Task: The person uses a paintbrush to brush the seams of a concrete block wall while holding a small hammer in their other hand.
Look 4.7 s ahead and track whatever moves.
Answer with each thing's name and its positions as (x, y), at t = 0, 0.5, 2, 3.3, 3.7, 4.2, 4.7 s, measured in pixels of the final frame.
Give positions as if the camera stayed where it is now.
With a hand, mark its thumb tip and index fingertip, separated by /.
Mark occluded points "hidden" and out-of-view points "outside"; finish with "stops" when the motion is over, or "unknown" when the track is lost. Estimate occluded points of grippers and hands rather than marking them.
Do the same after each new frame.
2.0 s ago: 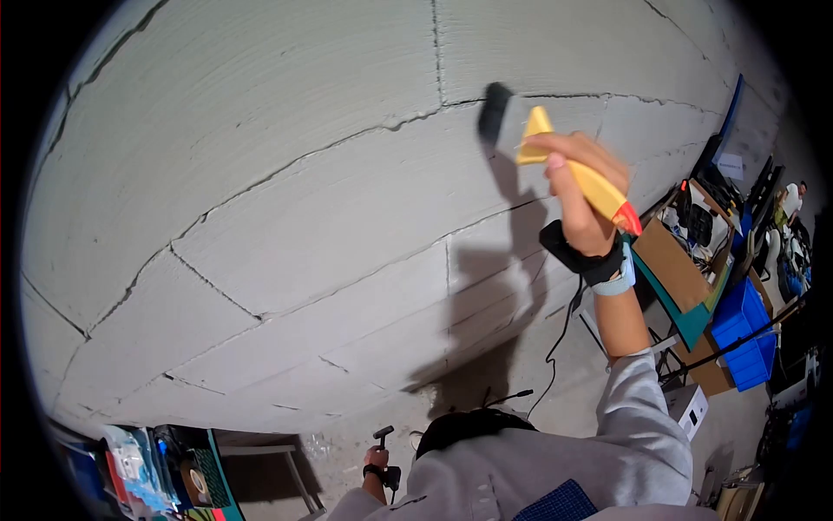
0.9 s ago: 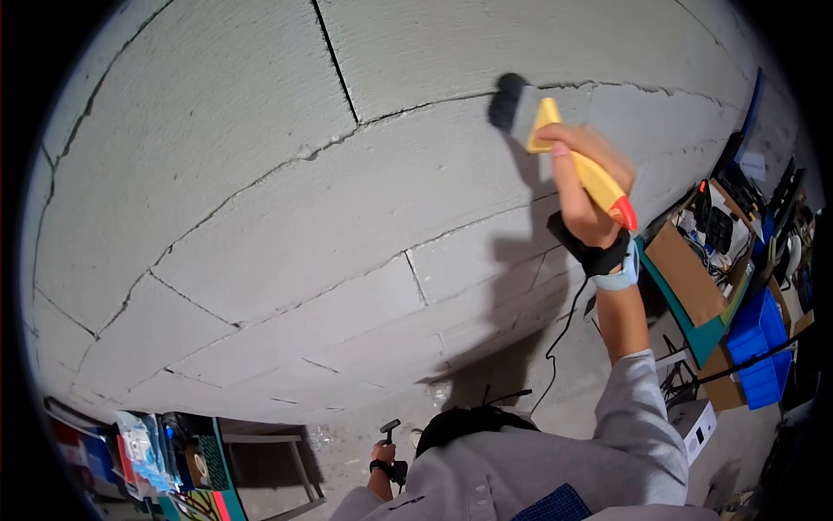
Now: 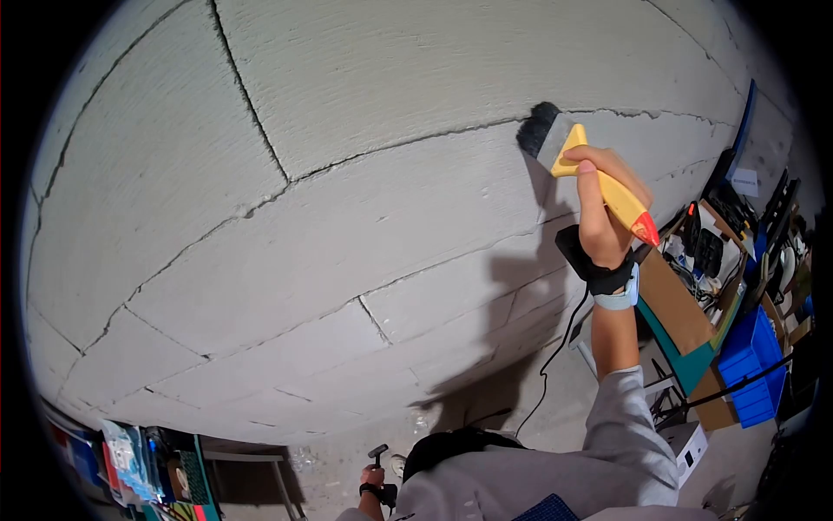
yellow-handled paintbrush: (579, 162) (597, 159) (259, 344) (141, 378) (149, 378) (136, 365) (151, 366)
small black hammer: (377, 458) (382, 458) (344, 497) (321, 491) (316, 483) (322, 490) (323, 486)
left hand: (381, 466)/(378, 463) (384, 467)/(381, 463) (347, 503)/(352, 503) (321, 496)/(326, 497) (316, 490)/(320, 488) stops
right hand: (586, 161)/(575, 156) (611, 158)/(597, 156) (254, 345)/(257, 334) (145, 377)/(133, 369) (152, 375)/(141, 372) (139, 367)/(133, 360) (156, 366)/(146, 365)

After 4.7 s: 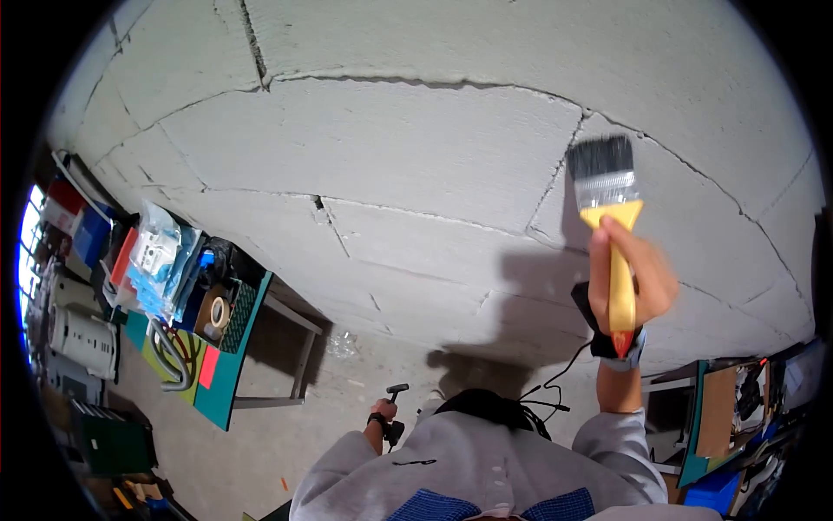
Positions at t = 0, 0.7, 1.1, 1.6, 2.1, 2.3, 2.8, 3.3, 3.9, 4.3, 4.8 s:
yellow-handled paintbrush: (614, 229) (608, 237) (603, 239) (601, 259) (611, 256) (608, 253) (595, 274) (598, 270) (569, 287) (564, 293) (571, 306)
right hand: (611, 232)/(616, 224) (599, 239)/(606, 228) (591, 241)/(603, 229) (591, 254)/(603, 246) (602, 255)/(613, 249) (605, 252)/(610, 249) (585, 269)/(600, 259) (590, 267)/(604, 262) (566, 284)/(571, 277) (558, 293)/(564, 285) (569, 309)/(573, 301)

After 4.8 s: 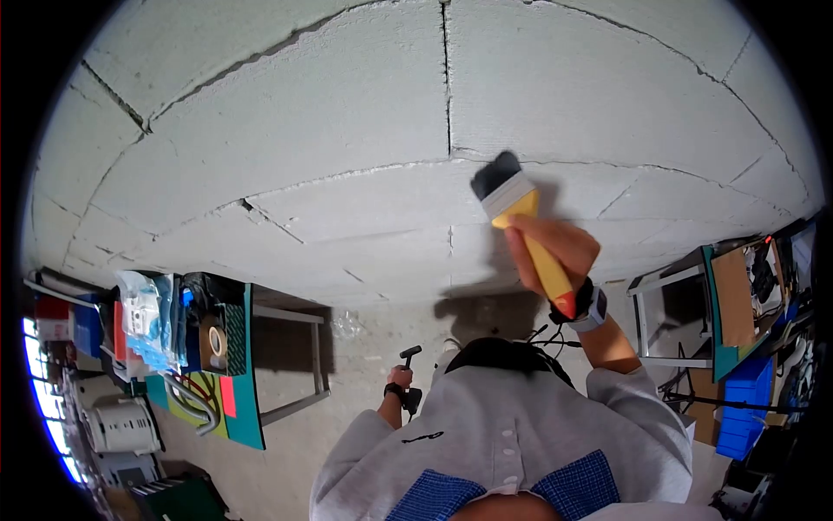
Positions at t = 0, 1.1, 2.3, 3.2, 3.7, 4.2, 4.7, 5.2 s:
yellow-handled paintbrush: (521, 221) (595, 102) (563, 167) (563, 196) (576, 212) (655, 173) (649, 107) (677, 126)
small black hammer: (409, 359) (418, 361) (419, 370) (425, 359) (427, 363) (431, 360) (430, 368) (433, 360)
left hand: (409, 367)/(408, 365) (417, 368)/(419, 367) (419, 377)/(419, 375) (426, 367)/(423, 365) (426, 370)/(427, 369) (433, 368)/(431, 368) (429, 375)/(429, 373) (434, 368)/(433, 366)
right hand: (520, 225)/(521, 214) (591, 114)/(596, 87) (557, 172)/(558, 160) (561, 202)/(560, 191) (573, 215)/(575, 204) (646, 181)/(656, 160) (641, 111)/(648, 97) (676, 125)/(675, 110)

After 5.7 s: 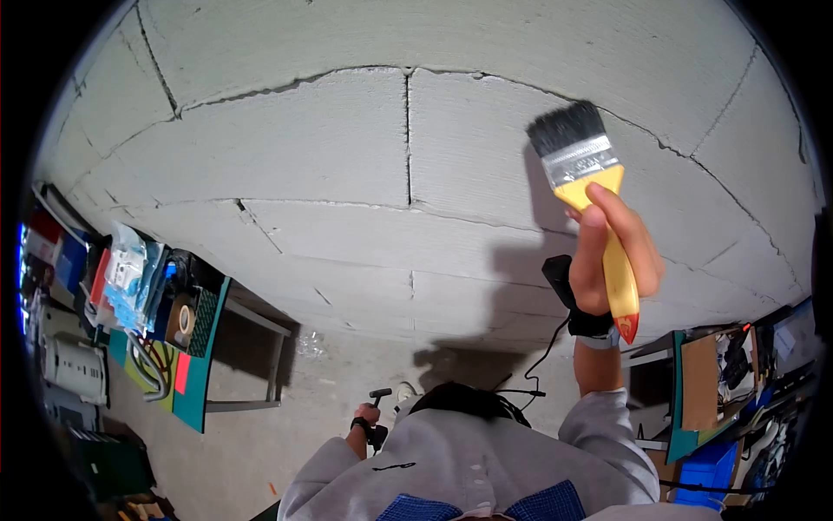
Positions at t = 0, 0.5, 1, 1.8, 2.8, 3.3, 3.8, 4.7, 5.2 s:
yellow-handled paintbrush: (595, 202) (564, 213) (572, 214) (546, 250) (526, 267) (553, 281) (596, 184) (610, 211) (587, 251)
right hand: (591, 203)/(599, 187) (560, 217)/(562, 201) (562, 221)/(577, 204) (543, 252)/(549, 238) (525, 268)/(530, 255) (551, 285)/(555, 273) (595, 190)/(592, 177) (601, 211)/(616, 195) (580, 248)/(592, 235)

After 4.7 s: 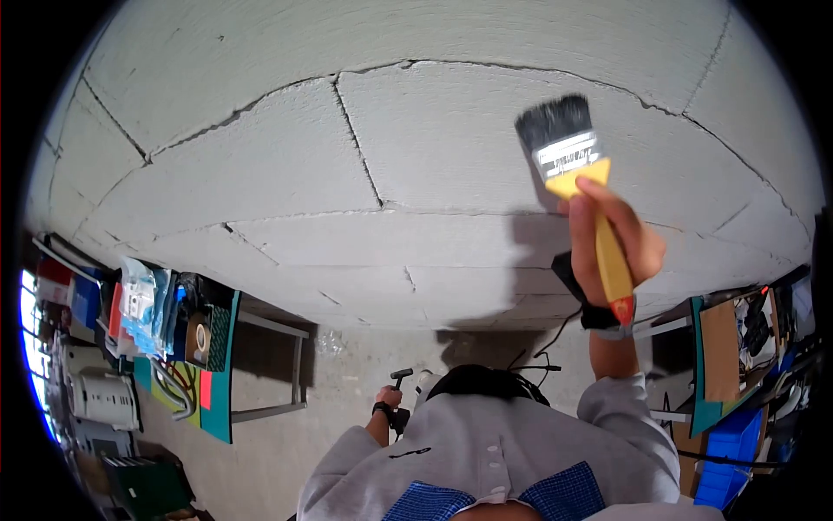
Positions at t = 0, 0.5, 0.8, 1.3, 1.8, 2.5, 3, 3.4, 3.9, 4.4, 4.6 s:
yellow-handled paintbrush: (584, 191) (564, 240) (568, 200) (620, 202) (552, 238) (533, 227) (519, 266) (517, 270) (540, 259) (607, 220) (618, 182)
right hand: (574, 192)/(589, 172) (555, 236)/(568, 220) (560, 211)/(568, 199) (608, 203)/(636, 179) (550, 258)/(538, 238) (535, 254)/(522, 230) (523, 283)/(509, 264) (521, 288)/(510, 271) (542, 283)/(531, 263) (602, 253)/(600, 223) (611, 206)/(612, 182)

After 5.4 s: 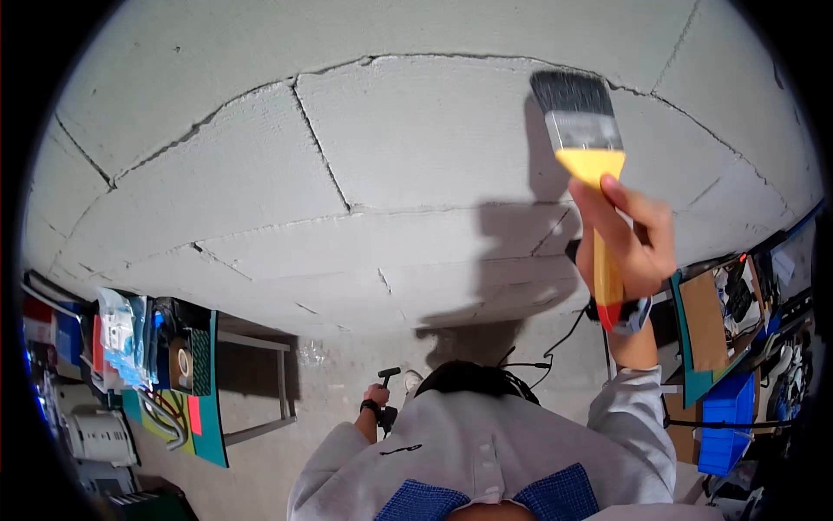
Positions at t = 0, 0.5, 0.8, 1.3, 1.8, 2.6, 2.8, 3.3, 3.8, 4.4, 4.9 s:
yellow-handled paintbrush: (594, 178) (574, 188) (579, 203) (564, 203) (558, 234) (562, 232) (553, 234) (553, 244) (556, 242) (534, 262) (563, 267)
right hand: (594, 207)/(585, 179) (576, 212)/(569, 188) (577, 241)/(573, 206) (563, 236)/(562, 209) (560, 259)/(557, 234) (571, 254)/(557, 236) (556, 262)/(550, 237) (557, 265)/(551, 242) (553, 267)/(552, 246) (539, 282)/(528, 261) (563, 277)/(561, 259)

